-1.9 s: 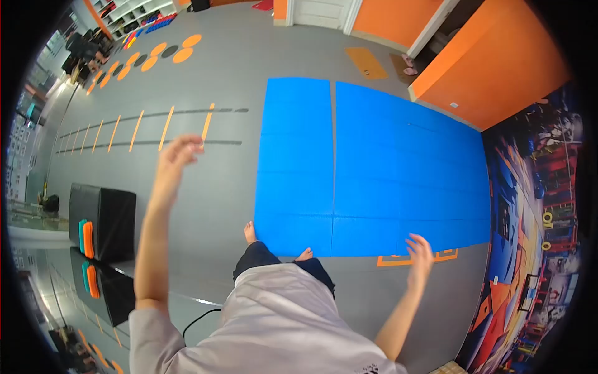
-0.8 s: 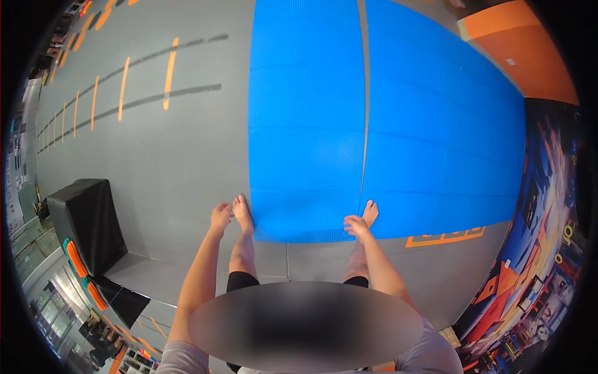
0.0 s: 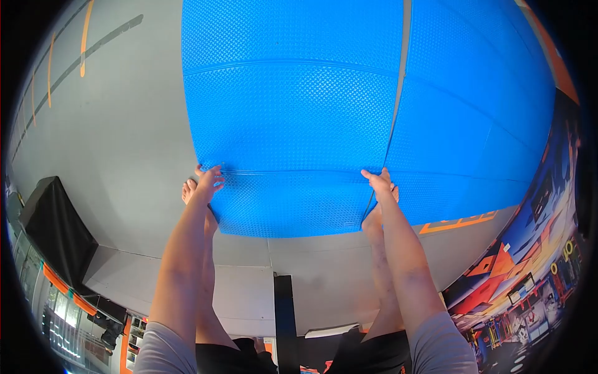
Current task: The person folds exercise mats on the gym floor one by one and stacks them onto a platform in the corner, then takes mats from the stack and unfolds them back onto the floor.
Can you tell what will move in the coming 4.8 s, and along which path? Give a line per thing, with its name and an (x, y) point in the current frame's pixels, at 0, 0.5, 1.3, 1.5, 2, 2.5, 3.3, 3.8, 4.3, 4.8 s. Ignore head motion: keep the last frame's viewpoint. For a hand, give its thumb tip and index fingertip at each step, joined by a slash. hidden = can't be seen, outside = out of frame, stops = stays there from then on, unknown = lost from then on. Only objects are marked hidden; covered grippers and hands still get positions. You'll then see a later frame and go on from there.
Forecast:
blue folding exercise mat: (294, 75) (299, 95) (293, 81) (291, 97) (295, 137) (296, 95) hidden hidden (505, 357) (486, 357)
left hand: (214, 166)/(206, 166) (178, 202)/(183, 202) (196, 124)/(187, 124) (199, 135)/(195, 130) (190, 223)/(189, 213) (197, 133)/(196, 125) unknown
right hand: (365, 171)/(380, 168) (404, 224)/(399, 221) (389, 123)/(402, 123) (373, 132)/(390, 125) (393, 231)/(400, 223) (384, 125)/(400, 116) outside outside outside (462, 373)/(458, 373)

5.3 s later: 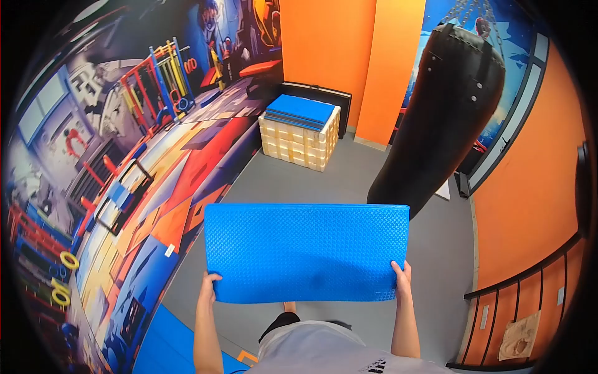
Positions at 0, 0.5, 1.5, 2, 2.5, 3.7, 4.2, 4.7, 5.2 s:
blue folding exercise mat: (306, 253) (303, 153) (288, 95) (298, 94) (293, 93) hidden hidden hidden hidden
left hand: (219, 278)/(220, 266) (244, 162)/(245, 160) (258, 103)/(258, 105) (270, 99)/(267, 100) (273, 107)/(274, 110) (287, 142)/(287, 143) (270, 156)/(271, 157) (265, 213)/(265, 214) (243, 331)/(243, 334)
right hand: (392, 264)/(393, 258) (362, 180)/(364, 182) (319, 105)/(320, 107) (326, 106)/(329, 108) (301, 99)/(301, 102) (260, 128)/(259, 133) (222, 169)/(223, 174) (206, 206)/(208, 212) (208, 327)/(213, 332)

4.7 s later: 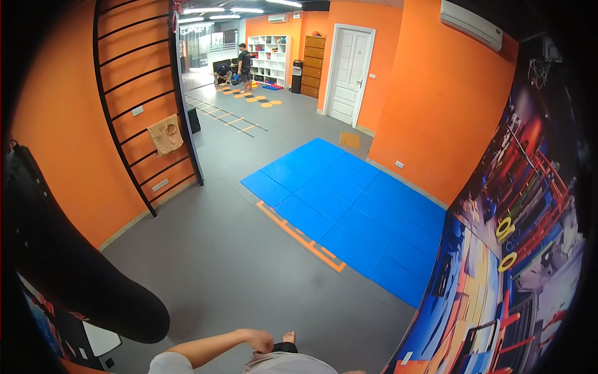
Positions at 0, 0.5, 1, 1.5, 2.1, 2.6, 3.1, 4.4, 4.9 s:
blue folding exercise mat: (294, 172) (294, 172) (294, 172) (294, 172) (294, 172) (294, 172) (294, 172) (289, 168) (281, 184)
left hand: (265, 351)/(265, 352) (307, 227)/(308, 227) (310, 110)/(315, 99) (270, 66)/(270, 61) (264, 85)/(269, 82) (258, 105)/(260, 105) (252, 153)/(253, 154) (261, 143)/(262, 143) (257, 159)/(255, 161)
right hand: outside (340, 241)/(336, 238) (310, 170)/(306, 170) (288, 145)/(286, 145) (281, 122)/(280, 122) (277, 118)/(277, 118) (275, 165)/(275, 166) (290, 163)/(293, 162) (287, 178)/(293, 179)

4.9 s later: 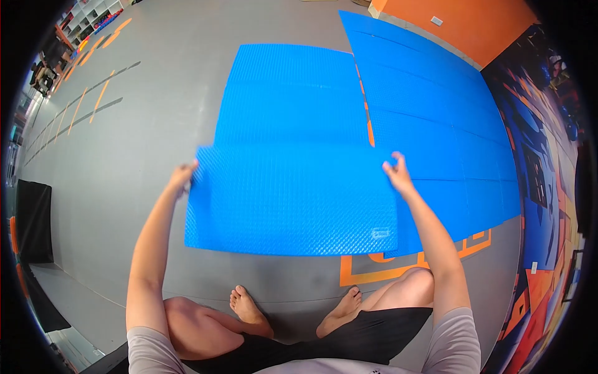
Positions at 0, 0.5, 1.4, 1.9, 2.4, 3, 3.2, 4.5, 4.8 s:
blue folding exercise mat: (292, 154) (292, 176) (293, 149) (292, 220) (286, 105) (300, 157) (326, 202) hidden hidden
left hand: (198, 165)/(193, 174) (206, 222)/(209, 214) (182, 144)/(188, 144) (220, 212)/(209, 211) (162, 123)/(159, 113) (211, 161)/(205, 145) (208, 153)/(204, 131) unknown
right hand: (382, 168)/(393, 157) (370, 216)/(370, 209) (415, 142)/(423, 135) (363, 209)/(370, 206) (416, 136)/(419, 125) (400, 173)/(406, 164) (474, 211)/(466, 210) unknown

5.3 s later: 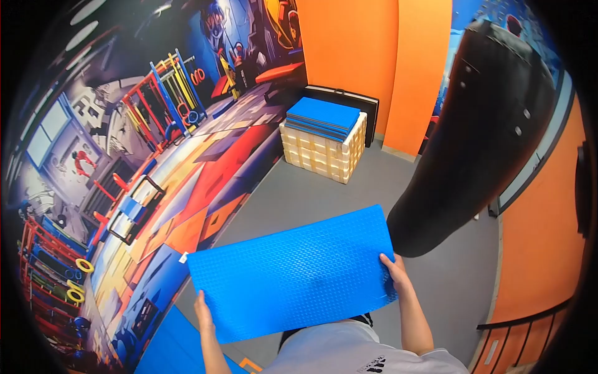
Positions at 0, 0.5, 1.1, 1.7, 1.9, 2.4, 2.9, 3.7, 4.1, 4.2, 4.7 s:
blue folding exercise mat: (294, 275) (253, 97) (291, 56) (306, 56) (309, 60) (313, 67) (322, 79) (325, 42) hidden hidden hidden
left hand: (200, 291)/(208, 290) (213, 178)/(219, 182) (257, 119)/(259, 123) (278, 101)/(276, 104) (288, 100)/(286, 103) (293, 107)/(291, 106) (297, 103)/(297, 99) (351, 128)/(357, 127) (362, 175)/(368, 180) (366, 187)/(372, 192) (384, 253)/(385, 260)
right hand: (381, 255)/(379, 256) (346, 156)/(348, 160) (352, 113)/(351, 117) (343, 111)/(346, 113) (344, 118)/(347, 120) (346, 118)/(352, 117) (326, 80)/(327, 77) (306, 46)/(304, 44) (300, 63)/(300, 56) (310, 78)/(313, 69) (313, 231)/(314, 238)

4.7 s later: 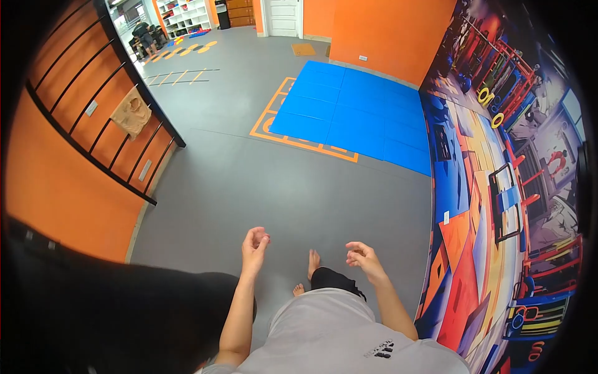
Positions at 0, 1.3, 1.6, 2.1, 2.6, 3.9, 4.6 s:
blue folding exercise mat: (306, 101) (306, 101) (306, 101) (306, 101) (309, 106) (302, 109) (298, 119)
left hand: (266, 236)/(265, 229) (253, 75)/(253, 78) (259, 75)/(260, 78) (273, 97)/(273, 98) (279, 113)/(279, 107) (271, 88)/(273, 92) (272, 111)/(272, 111)
right hand: (351, 252)/(347, 246) (303, 83)/(302, 84) (313, 77)/(312, 78) (318, 110)/(319, 111) (322, 121)/(328, 119) (322, 95)/(325, 95) (319, 114)/(320, 115)

